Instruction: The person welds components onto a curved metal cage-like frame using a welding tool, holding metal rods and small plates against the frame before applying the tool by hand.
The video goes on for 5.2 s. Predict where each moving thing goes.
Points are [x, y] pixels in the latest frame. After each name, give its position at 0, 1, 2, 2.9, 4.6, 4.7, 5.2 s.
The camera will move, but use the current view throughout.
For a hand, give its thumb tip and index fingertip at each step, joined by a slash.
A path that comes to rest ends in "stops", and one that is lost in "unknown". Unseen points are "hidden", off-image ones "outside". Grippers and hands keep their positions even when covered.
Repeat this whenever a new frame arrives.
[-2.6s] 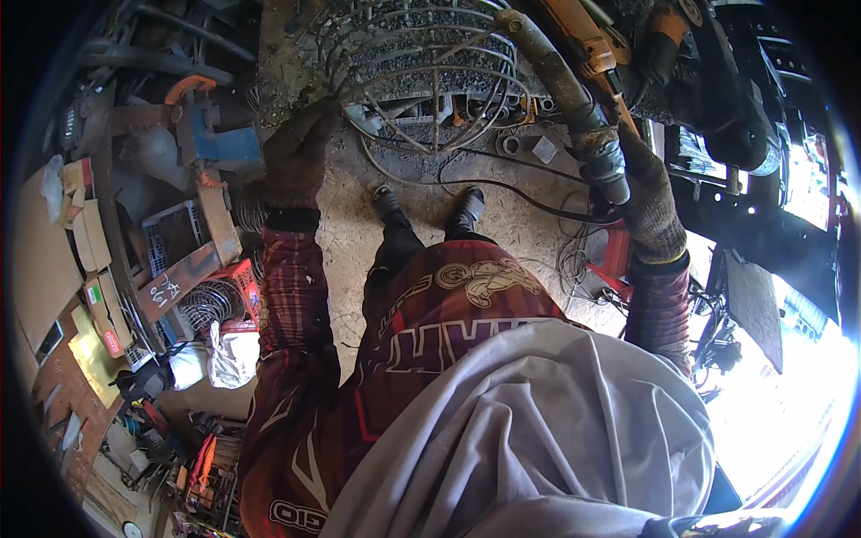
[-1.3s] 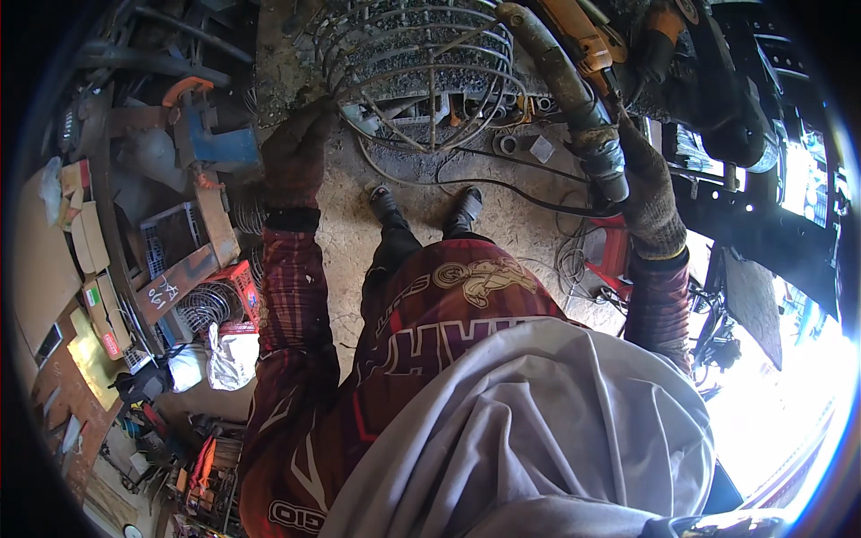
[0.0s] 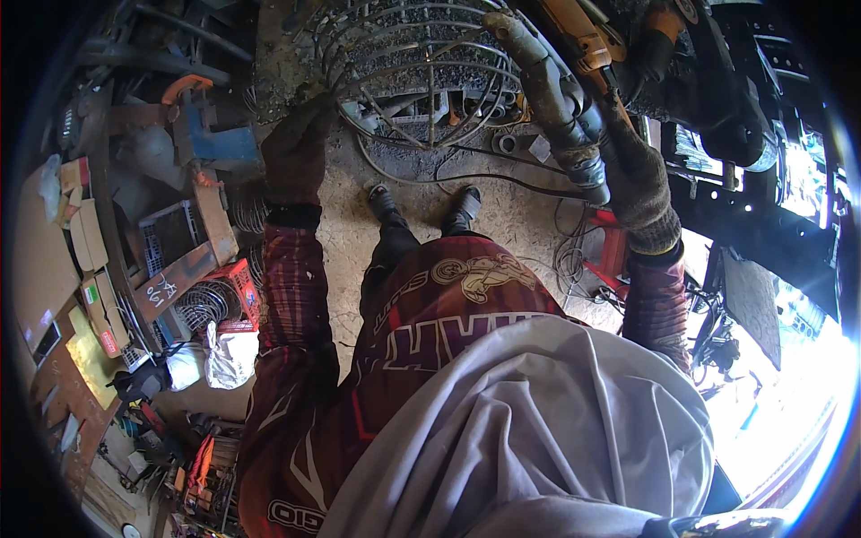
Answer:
welding electrode holder: [554, 105] [584, 105] [570, 104] [574, 104] [567, 106] stops
right hand: [595, 153]/[593, 104] [606, 150]/[601, 106] [584, 160]/[598, 98] [594, 156]/[604, 102] [586, 169]/[590, 111] [587, 169]/[591, 110] [595, 158]/[590, 112]

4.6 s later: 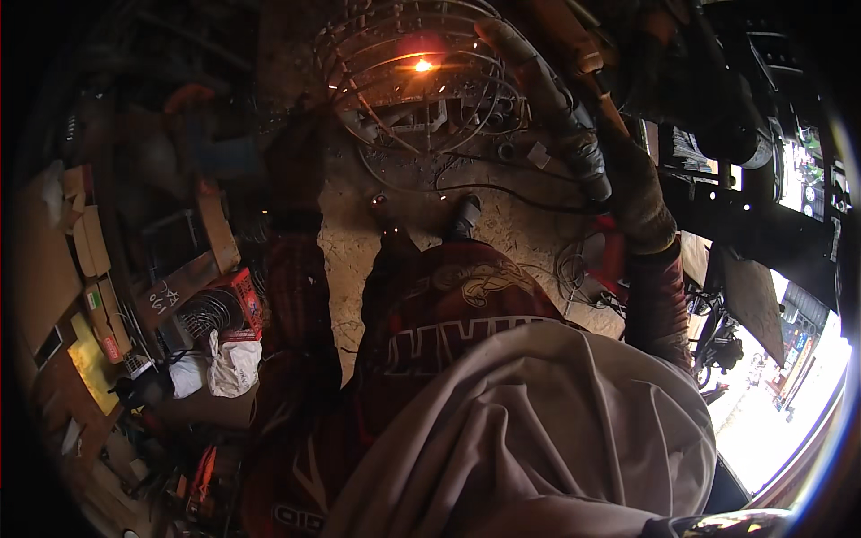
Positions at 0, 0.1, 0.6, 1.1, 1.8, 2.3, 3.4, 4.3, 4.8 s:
curved wire cage frame: [418, 69] [420, 68] hidden hidden hidden [416, 72] [384, 63] [404, 62] [410, 62]
welding electrode holder: [560, 110] [561, 111] [557, 111] [554, 111] [559, 108] [546, 109] [775, 211] [727, 170] [722, 173]
right hand: [580, 172]/[583, 114] [580, 172]/[584, 114] [588, 160]/[582, 115] [583, 165]/[589, 108] [623, 136]/[595, 98] [567, 167]/[570, 112] [727, 217]/[743, 214] [740, 170]/[741, 174] [525, 84]/[466, 91]

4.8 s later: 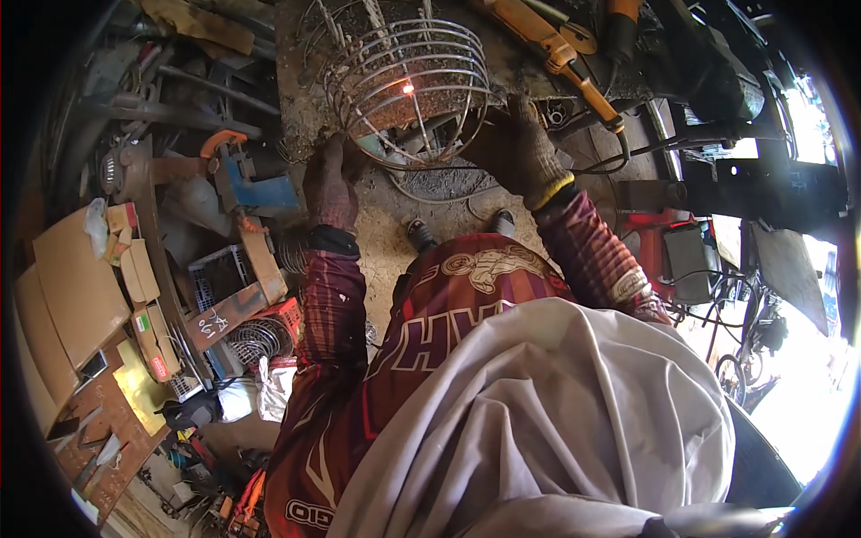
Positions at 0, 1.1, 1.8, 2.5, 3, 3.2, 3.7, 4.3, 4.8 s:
left hand: [334, 139]/[340, 130] [342, 151]/[364, 141] [344, 145]/[368, 141] [349, 149]/[385, 140] [370, 214]/[380, 220] [338, 187]/[353, 181] [316, 153]/[352, 146] [329, 148]/[355, 137] [365, 195]/[390, 199]
right hand: [514, 89]/[464, 106] [506, 94]/[470, 94] [506, 94]/[464, 97] [558, 122]/[521, 127] [517, 189]/[526, 176] [515, 125]/[491, 135] [481, 109]/[458, 126] [492, 100]/[463, 119] [528, 154]/[511, 168]

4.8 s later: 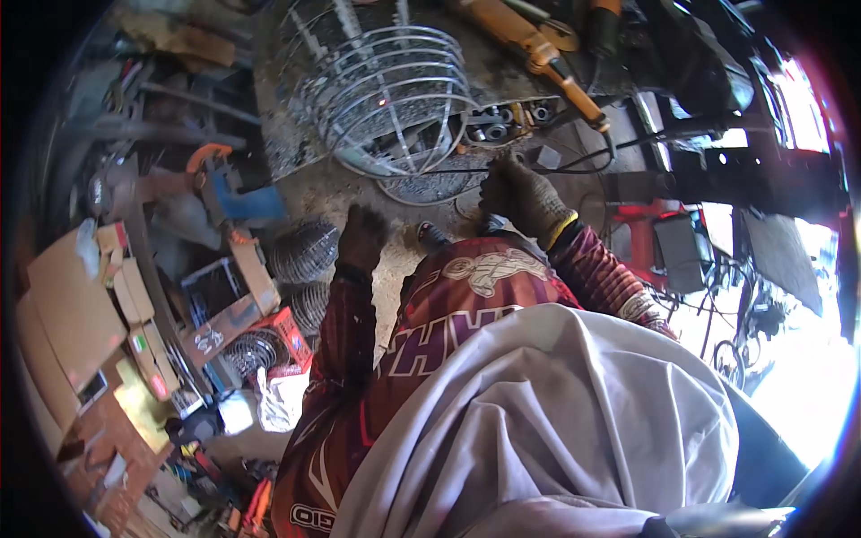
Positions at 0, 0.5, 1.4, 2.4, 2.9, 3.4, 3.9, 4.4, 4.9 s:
short thin metal rod: hidden hidden hidden hidden hidden hidden [506, 148] [458, 156] [409, 140]
left hand: [348, 208]/[373, 210] [378, 278]/[374, 287] [425, 270]/[419, 262] [524, 106]/[521, 103] [510, 101]/[504, 96] [516, 148]/[516, 132] [452, 225]/[453, 195] [458, 225]/[444, 194] [413, 210]/[401, 180]
right hand: [506, 155]/[491, 171] [598, 56]/[597, 46] [539, 95]/[548, 43] [558, 91]/[558, 52] [559, 81]/[563, 48] [561, 85]/[568, 53] [568, 100]/[576, 53] [513, 113]/[496, 96] [456, 114]/[433, 133]

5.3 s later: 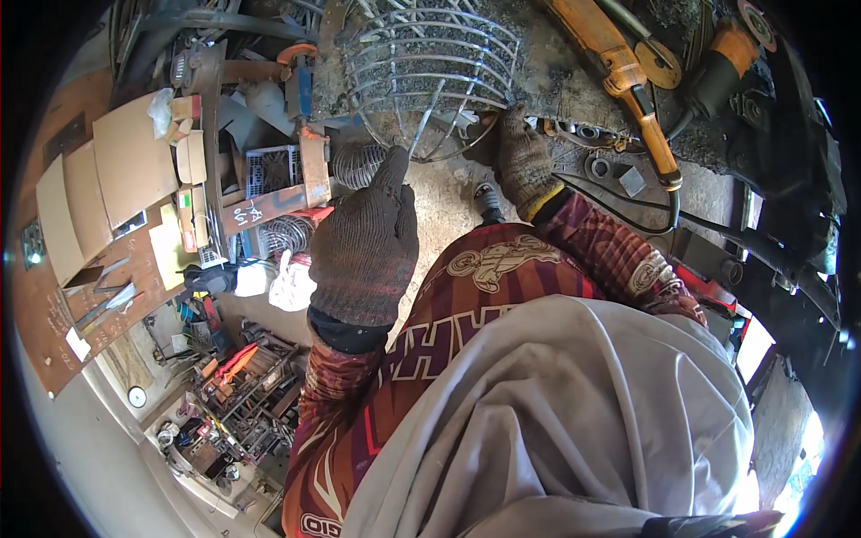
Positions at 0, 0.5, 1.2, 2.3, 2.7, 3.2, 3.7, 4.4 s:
left hand: [404, 197]/[402, 155] [411, 185]/[409, 168] [421, 190]/[418, 170] [413, 175]/[407, 139] [414, 175]/[410, 140] [418, 176]/[411, 148] stops
right hand: [512, 103]/[482, 121] [514, 104]/[482, 119] [513, 108]/[479, 121] [519, 99]/[482, 123] [515, 102]/[480, 120] [509, 100]/[483, 119] [508, 103]/[486, 118] [531, 133]/[498, 156]

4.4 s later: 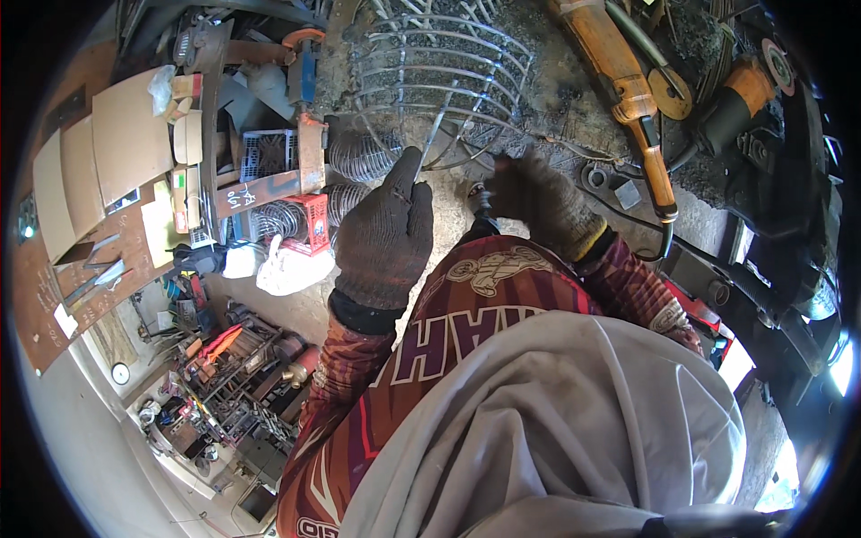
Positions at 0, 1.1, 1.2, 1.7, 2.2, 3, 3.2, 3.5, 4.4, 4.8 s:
welding electrode holder: [778, 307] [778, 307] [780, 304] [788, 291] [811, 268] [742, 216] [673, 172] [627, 149] [584, 156] [573, 158]
short thin metal rod: [439, 120] [433, 122] [419, 132] [431, 122] [434, 129] [439, 127] [433, 134] [426, 139] [436, 122] [433, 128]
left hand: [422, 190]/[413, 156] [418, 176]/[413, 145] [409, 174]/[406, 146] [424, 160]/[416, 127] [438, 168]/[429, 140] [444, 169]/[428, 139] [430, 175]/[424, 145] [418, 176]/[412, 147] [423, 186]/[412, 157] [425, 189]/[412, 159]
right hand: [533, 149]/[498, 168] [652, 230]/[627, 205] [693, 250]/[680, 216] [744, 257]/[741, 259] [778, 294]/[789, 295] [673, 276]/[702, 237] [672, 253]/[667, 185] [617, 219]/[615, 166] [593, 212]/[577, 194] [570, 231]/[576, 174]

